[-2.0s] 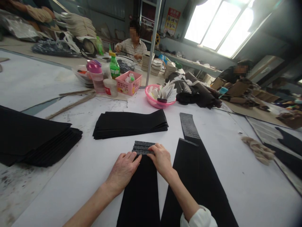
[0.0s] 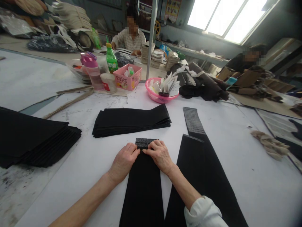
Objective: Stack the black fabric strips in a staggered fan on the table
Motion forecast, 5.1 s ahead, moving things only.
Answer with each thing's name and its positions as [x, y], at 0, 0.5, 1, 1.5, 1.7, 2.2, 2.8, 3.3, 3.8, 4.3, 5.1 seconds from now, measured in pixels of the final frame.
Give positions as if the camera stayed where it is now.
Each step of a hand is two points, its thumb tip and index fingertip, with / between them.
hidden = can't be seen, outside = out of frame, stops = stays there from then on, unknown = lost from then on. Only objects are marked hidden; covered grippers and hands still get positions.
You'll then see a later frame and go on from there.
left hand: [138, 152]/[139, 154] [137, 154]/[140, 152] [137, 155]/[143, 150] [138, 155]/[146, 149] [138, 156]/[146, 150] [140, 156]/[147, 150] [142, 156]/[151, 150] [144, 155]/[153, 150] [145, 155]/[154, 150] [145, 155]/[155, 150] [146, 156]/[152, 153]
right hand: [146, 152]/[142, 152] [146, 152]/[143, 152] [150, 151]/[147, 151] [151, 152]/[150, 152] [153, 151]/[151, 151] [153, 153]/[150, 151] [159, 152]/[156, 151] [160, 153]/[155, 151] [161, 153]/[159, 151] [161, 153]/[157, 151] [154, 153]/[149, 147]

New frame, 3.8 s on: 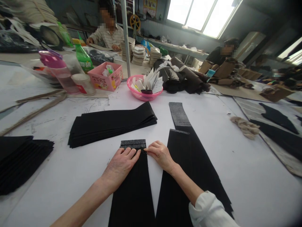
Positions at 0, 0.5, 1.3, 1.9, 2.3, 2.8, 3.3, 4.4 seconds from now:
black fabric strip with grey end: [133, 189] [133, 188] [131, 194] [129, 195] [129, 192] [129, 189] [129, 195] [131, 200]
left hand: [130, 157]/[140, 150] [130, 157]/[141, 150] [131, 158]/[138, 154] [118, 159]/[121, 155] [118, 159]/[120, 156] [114, 161]/[120, 153] [113, 162]/[116, 156] [116, 163]/[121, 156]
right hand: [147, 152]/[145, 150] [147, 152]/[143, 151] [140, 154]/[134, 148] [135, 157]/[124, 152] [134, 156]/[122, 152] [134, 156]/[120, 152] [133, 158]/[120, 153] [135, 155]/[136, 152]

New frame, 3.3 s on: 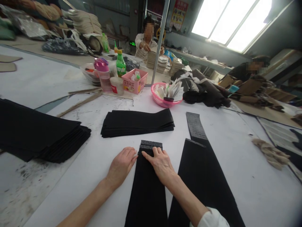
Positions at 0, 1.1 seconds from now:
right hand: [152, 158]/[143, 151] [154, 156]/[156, 154]

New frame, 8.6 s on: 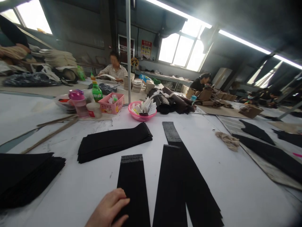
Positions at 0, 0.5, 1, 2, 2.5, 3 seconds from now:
black fabric strip with grey end: [134, 197] [134, 197] [134, 197] [134, 197] [134, 197] outside

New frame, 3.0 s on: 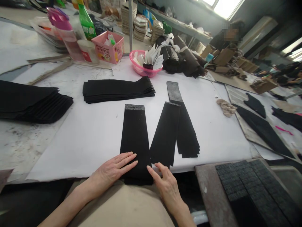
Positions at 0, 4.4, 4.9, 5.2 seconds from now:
black fabric strip with grey end: [135, 144] [140, 125] stops
black fabric strip with grey end: [166, 132] hidden hidden [149, 147]
left hand: [122, 167]/[137, 163] [138, 139]/[142, 132] [131, 122]/[138, 125] [144, 137]/[142, 129]

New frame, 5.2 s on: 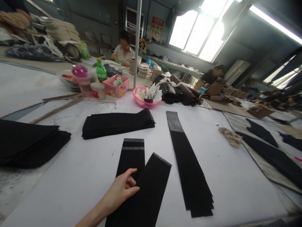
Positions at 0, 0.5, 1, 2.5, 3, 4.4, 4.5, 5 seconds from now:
black fabric strip with grey end: [146, 195] [144, 186] [133, 181] [132, 170] stops
left hand: [139, 188]/[138, 172] [131, 192]/[134, 181] [125, 164]/[124, 168] [125, 150]/[121, 158] stops

